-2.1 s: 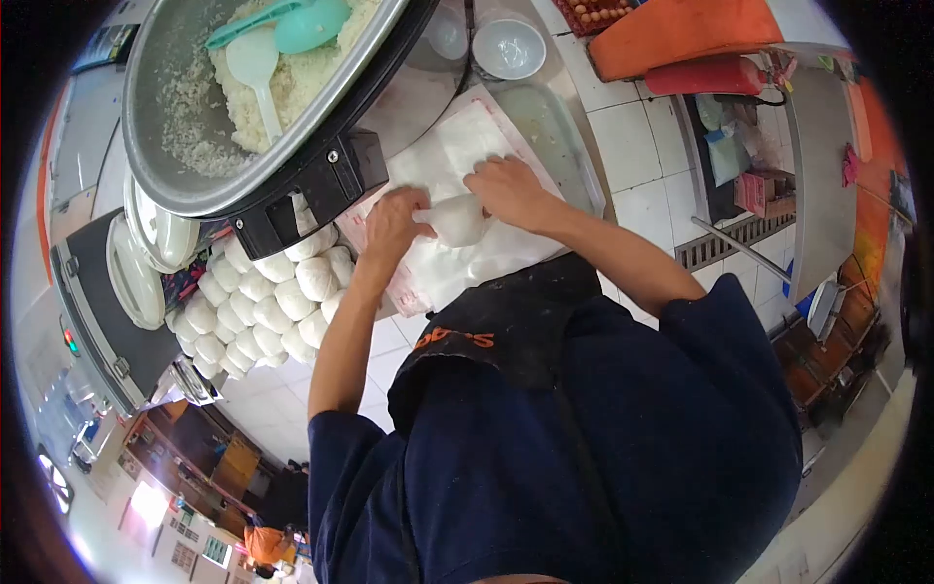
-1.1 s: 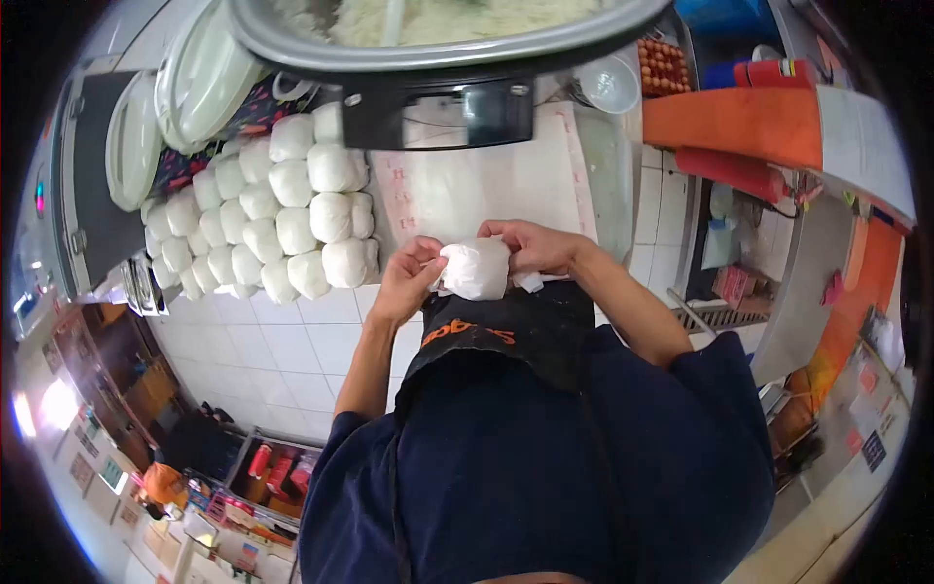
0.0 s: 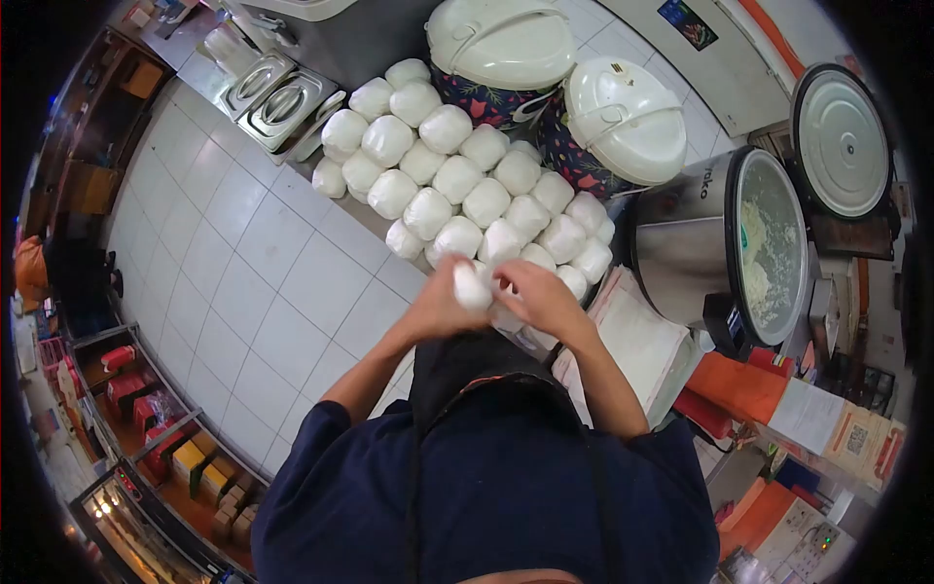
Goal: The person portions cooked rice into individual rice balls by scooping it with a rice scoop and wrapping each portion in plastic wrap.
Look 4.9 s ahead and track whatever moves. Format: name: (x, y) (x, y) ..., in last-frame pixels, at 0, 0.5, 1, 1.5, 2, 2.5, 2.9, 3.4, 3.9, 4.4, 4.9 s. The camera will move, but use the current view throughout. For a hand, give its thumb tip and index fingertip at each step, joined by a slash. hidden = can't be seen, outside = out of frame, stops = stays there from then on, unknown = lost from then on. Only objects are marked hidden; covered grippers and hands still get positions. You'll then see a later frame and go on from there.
teal rice scoop: (732, 248) (732, 248) (732, 248) (775, 242) (827, 287) (712, 209) (697, 269) (763, 248) (783, 239) (804, 242) (683, 409)
white rice paddle: (718, 226) (718, 226) (718, 226) (723, 231) (752, 217) (724, 187) (707, 190) (822, 249) (825, 263) (792, 259) (767, 276)
rice ball in white wrap: (471, 285) (421, 161) (431, 156) stops
left hand: (491, 316)/(470, 266) (439, 179)/(419, 153) (578, 191)/(588, 150) (734, 241)/(734, 226) (759, 210)/(758, 207) (718, 239)/(726, 206) (702, 243)/(706, 207) (805, 260)/(803, 245) (809, 263)/(804, 257) (778, 242)/(763, 234) (630, 358)/(632, 344)
right hand: (493, 306)/(500, 281) (641, 279)/(645, 271) (760, 235)/(759, 226) (794, 243)/(791, 223) (832, 333)/(831, 332) (738, 228)/(737, 220) (735, 284)/(741, 279) (785, 282)/(784, 283) (790, 267)/(793, 273) (811, 274)/(815, 286) (720, 425)/(701, 406)

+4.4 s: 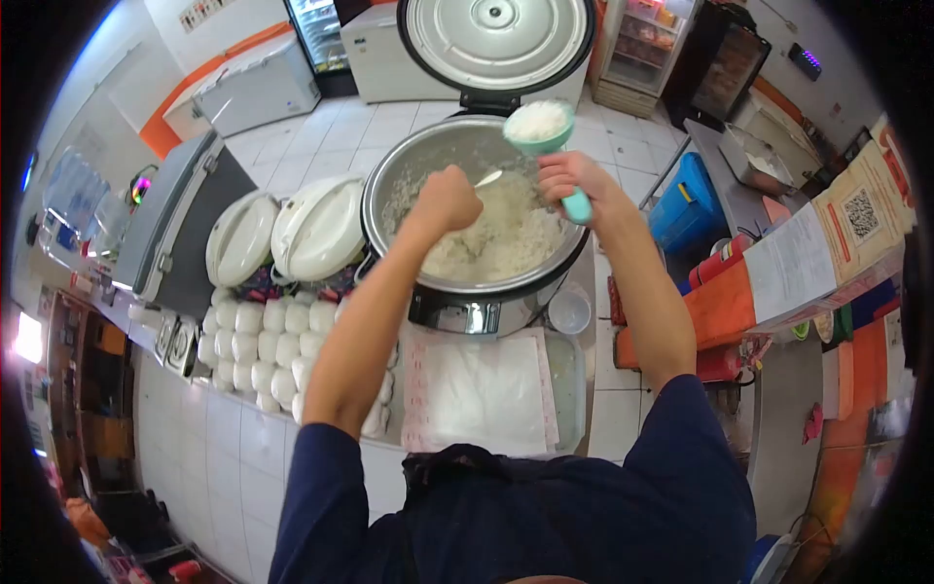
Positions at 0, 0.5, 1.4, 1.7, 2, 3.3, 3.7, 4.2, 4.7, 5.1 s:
teal rice scoop: (543, 139) (552, 413) (504, 206) (494, 227) stops
white rice paddle: (486, 180) (461, 236) stops
left hand: (469, 183)/(458, 194) (443, 401)/(438, 388) (444, 456)/(443, 447) (416, 462)/(414, 459) (381, 502)/(383, 475) (442, 452)/(442, 446) (436, 440)/(442, 430) (431, 411)/(434, 413) (455, 368)/(453, 348) (453, 398)/(446, 393)
right hand: (539, 159)/(554, 162) (560, 412)/(519, 405) (495, 285)/(515, 252) (489, 441)/(490, 423) (505, 452)/(509, 435) (503, 457)/(506, 433) (528, 441)/(526, 434) (529, 411)/(527, 416) (509, 368)/(517, 349) (504, 391)/(505, 382)

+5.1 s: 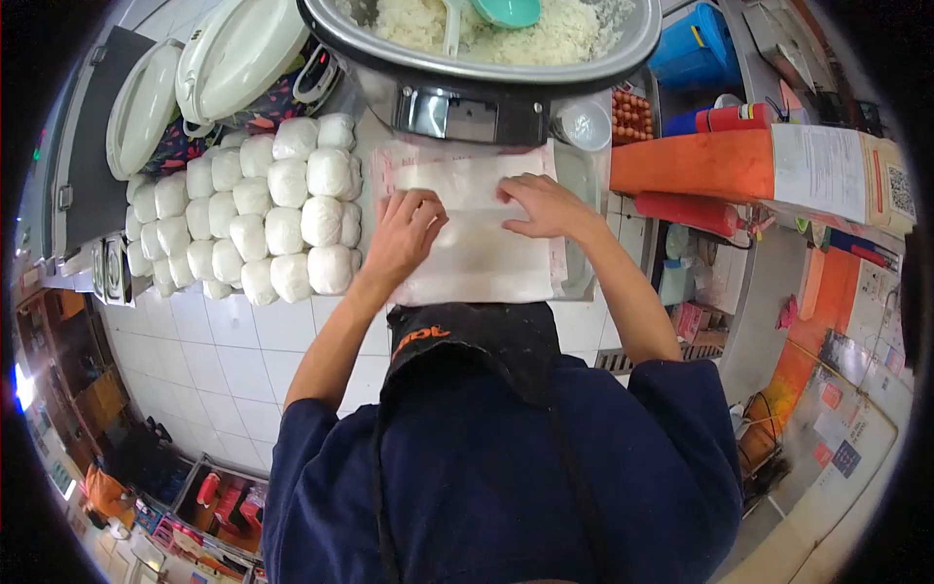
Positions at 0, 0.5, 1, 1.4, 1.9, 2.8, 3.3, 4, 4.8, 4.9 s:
rice ball in white wrap: (474, 231) (462, 244) (470, 258) (472, 242) (469, 238) (471, 271) (327, 272) (173, 278) (163, 274) (162, 271)
left hand: (444, 231)/(436, 227) (463, 282)/(479, 263) (459, 287)/(468, 271) (439, 259)/(442, 250) (443, 241)/(438, 228) (444, 265)/(441, 262) (361, 272)/(347, 260) (189, 279)/(160, 275) (184, 273)/(154, 282) (180, 279)/(150, 294)
right hand: (507, 218)/(508, 206) (480, 260)/(469, 246) (483, 277)/(475, 260) (511, 265)/(512, 252) (502, 232)/(507, 231) (489, 289)/(466, 267) (350, 293)/(333, 261) (190, 285)/(191, 269) (222, 255)/(233, 252) (218, 226)/(240, 234)

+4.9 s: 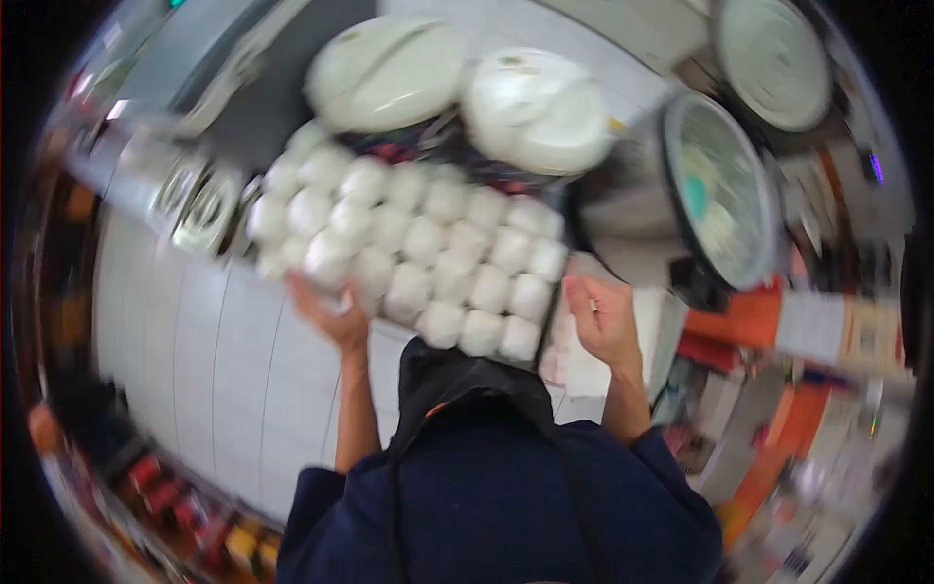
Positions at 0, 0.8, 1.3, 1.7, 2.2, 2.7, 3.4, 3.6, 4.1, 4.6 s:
teal rice scoop: (695, 194) (688, 193) (769, 208) (669, 144) (667, 234) (718, 199) (733, 179) (726, 167) (733, 164) (727, 176)
white rice paddle: (686, 199) (686, 199) (697, 203) (730, 170) (574, 268) (782, 211) (780, 194) (748, 170) (740, 177) (755, 174)
left hand: (347, 277)/(297, 271) (744, 223)/(742, 212) (679, 201)/(677, 190) (706, 182)/(692, 169) (571, 318)/(550, 288) (761, 222)/(756, 206) (765, 207)/(756, 202) (736, 175)/(722, 172) (721, 180)/(707, 183) (740, 175)/(726, 178)
right hand: (568, 282)/(573, 297) (678, 156)/(675, 154) (793, 234)/(798, 221) (693, 149)/(690, 141) (695, 241)/(686, 225) (745, 234)/(738, 226) (749, 212)/(749, 211) (748, 208)/(750, 209) (760, 199)/(760, 201) (756, 223)/(759, 230)

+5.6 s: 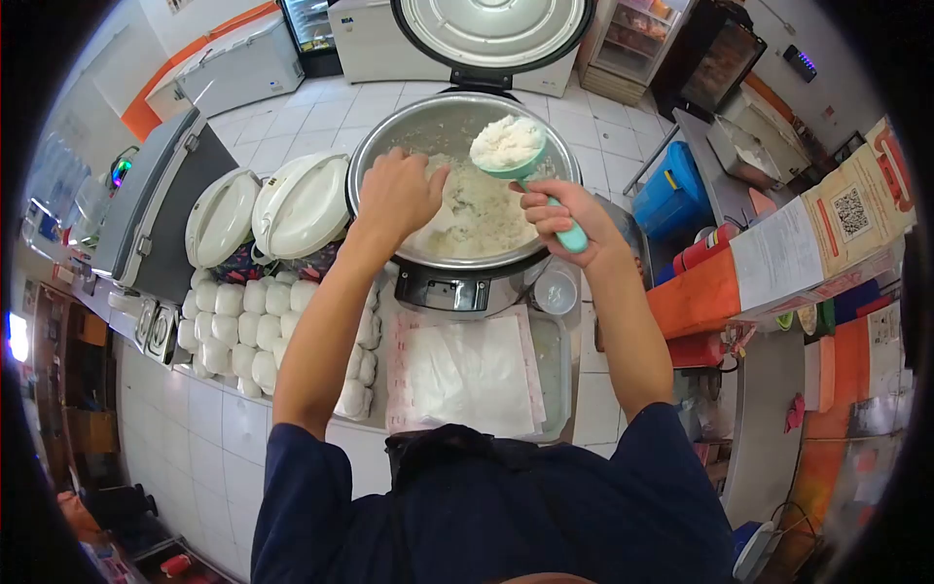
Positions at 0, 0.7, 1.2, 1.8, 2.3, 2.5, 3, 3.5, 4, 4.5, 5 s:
teal rice scoop: (514, 155) (548, 375) (488, 355) (493, 214) (469, 214) stops
left hand: (433, 172)/(413, 171) outside (403, 475)/(398, 474) (438, 446)/(438, 437) (435, 435)/(433, 434) (433, 434)/(432, 430) (432, 426)/(431, 421) (465, 427)/(465, 420) (462, 419)/(464, 414) (436, 444)/(440, 438) (424, 377)/(418, 377)
right hand: (530, 186)/(533, 192) (537, 413)/(530, 414) (494, 407)/(505, 381) (503, 273)/(487, 257) (512, 438)/(511, 430) (509, 433)/(509, 426) (503, 423)/(504, 416) (500, 425)/(506, 411) (505, 422)/(507, 410) (524, 425)/(523, 419) (516, 363)/(524, 359)

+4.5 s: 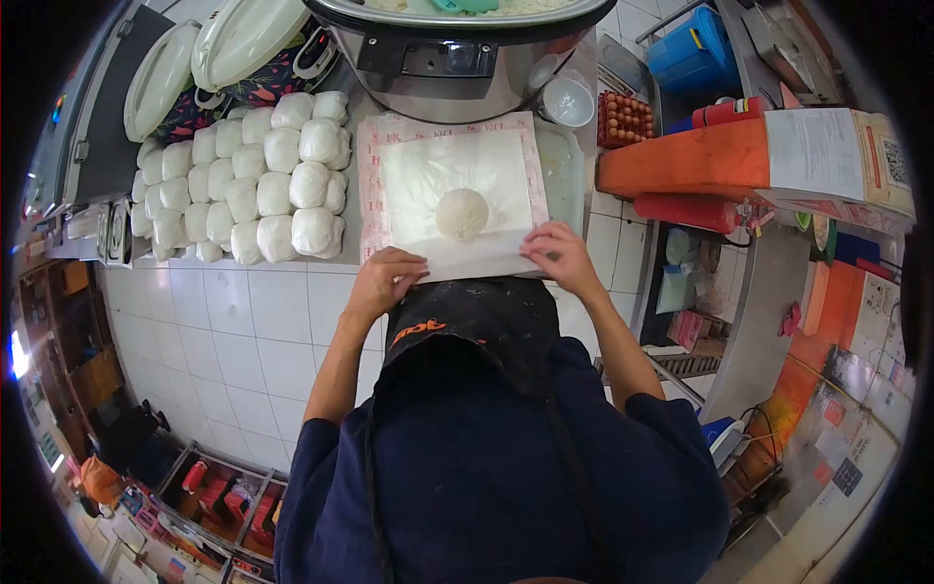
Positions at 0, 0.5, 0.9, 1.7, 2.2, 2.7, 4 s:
rice ball in white wrap: (461, 215) (461, 206) (461, 208) (456, 210) (462, 219) (453, 205) (469, 242)
left hand: (419, 278)/(424, 271) (403, 196)/(397, 197) (421, 161)/(416, 143) (460, 241)/(468, 223) (449, 245)/(461, 217) (431, 212)/(424, 201) (450, 237)/(443, 234)
right hand: (528, 255)/(526, 247) (516, 180)/(526, 176) (489, 162)/(489, 143) (477, 216)/(462, 204) (487, 238)/(475, 220) (488, 210)/(491, 194) (491, 250)/(471, 228)

